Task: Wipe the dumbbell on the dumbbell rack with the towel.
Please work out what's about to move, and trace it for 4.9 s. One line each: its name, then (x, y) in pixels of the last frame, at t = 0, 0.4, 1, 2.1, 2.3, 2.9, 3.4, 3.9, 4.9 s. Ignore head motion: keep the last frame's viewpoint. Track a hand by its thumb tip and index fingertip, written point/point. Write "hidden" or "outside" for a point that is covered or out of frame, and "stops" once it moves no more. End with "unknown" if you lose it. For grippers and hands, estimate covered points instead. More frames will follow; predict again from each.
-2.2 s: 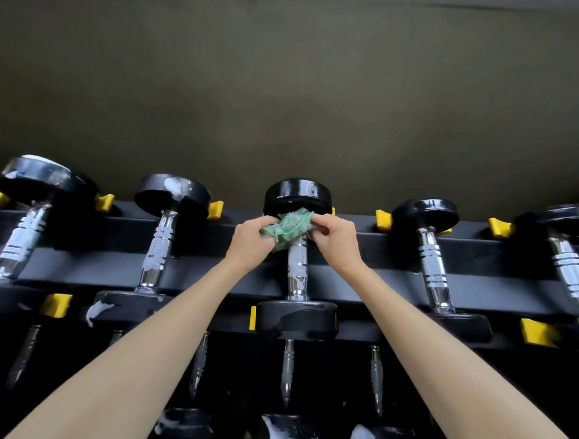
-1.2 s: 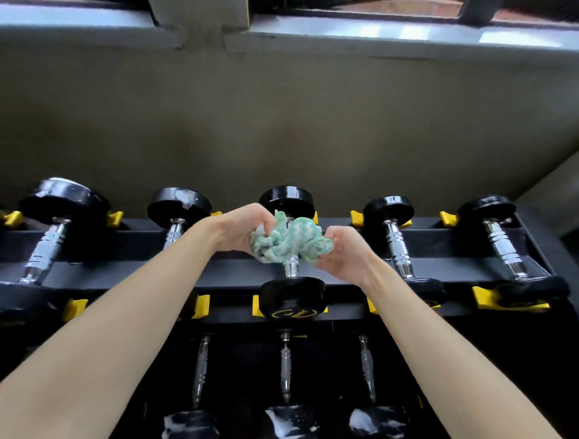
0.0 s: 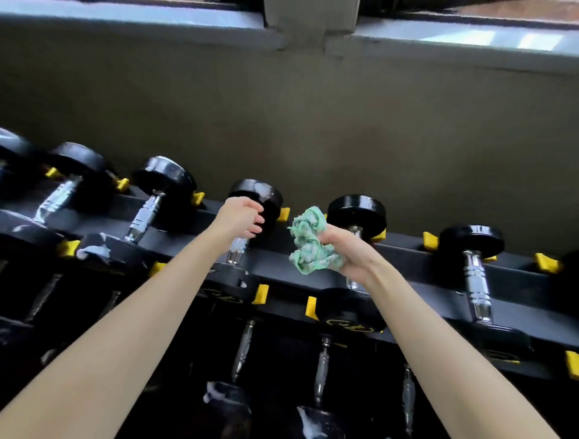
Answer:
green and white striped towel: (312, 242) (274, 279) (213, 260) (252, 254) (278, 239) (283, 206) (233, 198) (265, 218) (246, 209)
left hand: (249, 215)/(263, 210) (180, 247)/(201, 253) (172, 260)/(192, 240) (189, 233)/(214, 222) (214, 216)/(232, 207) (214, 197)/(233, 187) (207, 198)/(227, 188) (208, 202)/(228, 192) (226, 208)/(227, 204)
right hand: (315, 243)/(300, 231) (281, 286)/(276, 263) (217, 268)/(220, 254) (250, 251)/(241, 239) (277, 243)/(273, 223) (285, 214)/(280, 204) (245, 199)/(239, 198) (270, 218)/(267, 214) (260, 221)/(256, 206)

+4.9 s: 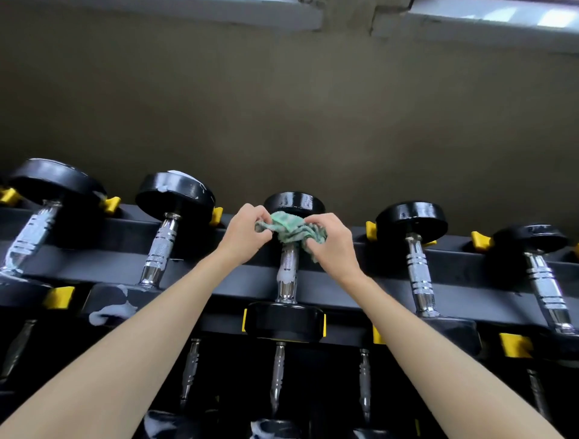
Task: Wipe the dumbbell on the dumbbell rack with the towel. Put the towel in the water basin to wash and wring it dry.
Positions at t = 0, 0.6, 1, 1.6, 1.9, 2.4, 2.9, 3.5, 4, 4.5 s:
green and white striped towel: (291, 229) (290, 270) (308, 286) outside hidden hidden hidden outside outside outside
left hand: (266, 229)/(269, 225) (260, 283)/(282, 281) (269, 287)/(273, 279) outside unknown
right hand: (310, 241)/(302, 224) (306, 269)/(288, 252) (326, 287)/(320, 289) outside unknown

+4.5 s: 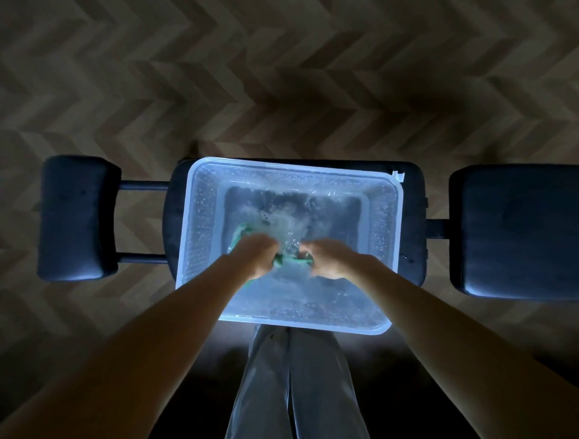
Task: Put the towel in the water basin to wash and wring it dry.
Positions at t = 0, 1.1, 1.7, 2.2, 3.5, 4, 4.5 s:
green and white striped towel: (286, 256) (293, 245) (298, 242) (295, 247) (305, 255) (299, 231) (303, 224)
left hand: (267, 249)/(271, 248) (239, 196)/(216, 209) (271, 236)/(284, 227) (274, 246)/(271, 254) (296, 234)/(291, 232) (289, 250)/(284, 238) (289, 238)/(305, 219)
right hand: (315, 263)/(304, 253) (303, 214)/(338, 217) (320, 242)/(308, 234) (308, 250)/(306, 256) (283, 240)/(291, 228) (315, 229)/(316, 215) (250, 276)/(276, 203)

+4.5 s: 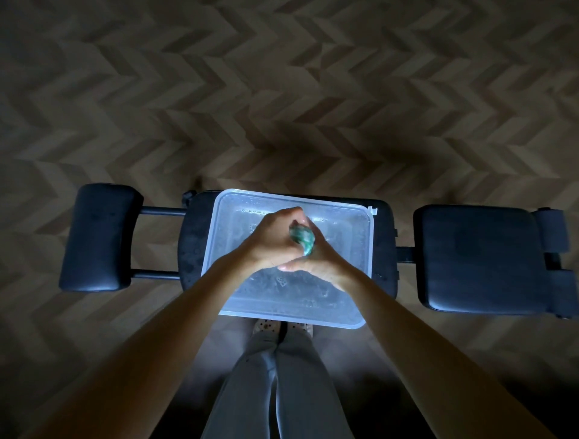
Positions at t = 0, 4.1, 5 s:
green and white striped towel: (301, 238) (288, 248) outside
left hand: (292, 247)/(304, 232) (270, 264)/(276, 265) unknown
right hand: (262, 275)/(280, 224) (282, 244)/(282, 245) outside

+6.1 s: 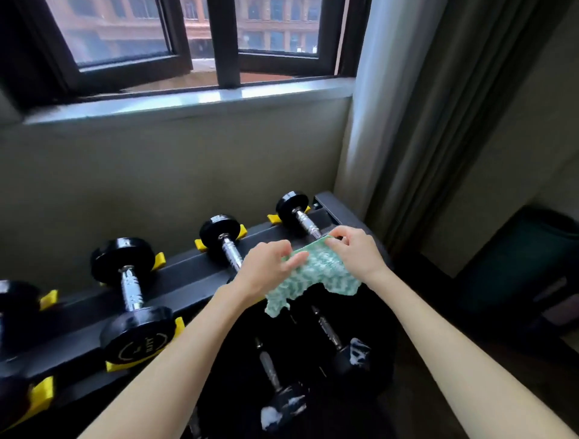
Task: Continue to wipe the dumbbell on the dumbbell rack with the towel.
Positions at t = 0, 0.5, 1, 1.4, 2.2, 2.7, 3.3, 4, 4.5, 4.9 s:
green and white striped towel: (313, 272) (248, 289) (246, 286) (246, 281) (236, 264) (241, 266) (211, 217) (214, 228) (241, 207) (292, 201)
left hand: (306, 252)/(284, 264) (221, 266)/(214, 279) (267, 269)/(259, 275) (261, 271)/(266, 272) (225, 250)/(225, 258) (235, 262)/(236, 275) (187, 218)/(187, 219) (238, 221)/(235, 225) (248, 183)/(246, 195) (278, 204)/(276, 207)
right hand: (324, 237)/(324, 242) (269, 252)/(271, 246) (287, 277)/(275, 275) (272, 272)/(267, 273) (232, 248)/(241, 255) (254, 260)/(270, 254) (219, 207)/(220, 209) (250, 231)/(250, 226) (272, 195)/(269, 196) (314, 185)/(311, 186)

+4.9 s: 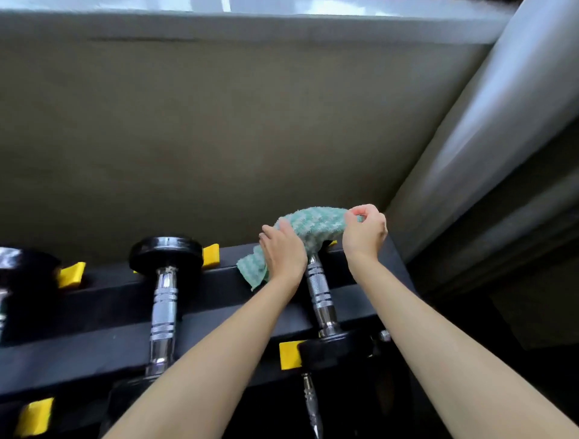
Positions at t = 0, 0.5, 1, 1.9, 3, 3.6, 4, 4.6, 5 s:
green and white striped towel: (306, 232) (305, 222) (305, 275) (327, 345) outside outside outside outside outside
left hand: (281, 231)/(281, 230) (340, 225)/(327, 211) (299, 255)/(296, 277) (335, 356)/(320, 360) outside outside outside/(1, 408) outside outside
right hand: (354, 214)/(348, 214) (351, 241)/(340, 242) (323, 263)/(317, 276) (353, 357)/(364, 362) outside (3, 384)/outside (51, 410)/(34, 411) outside outside

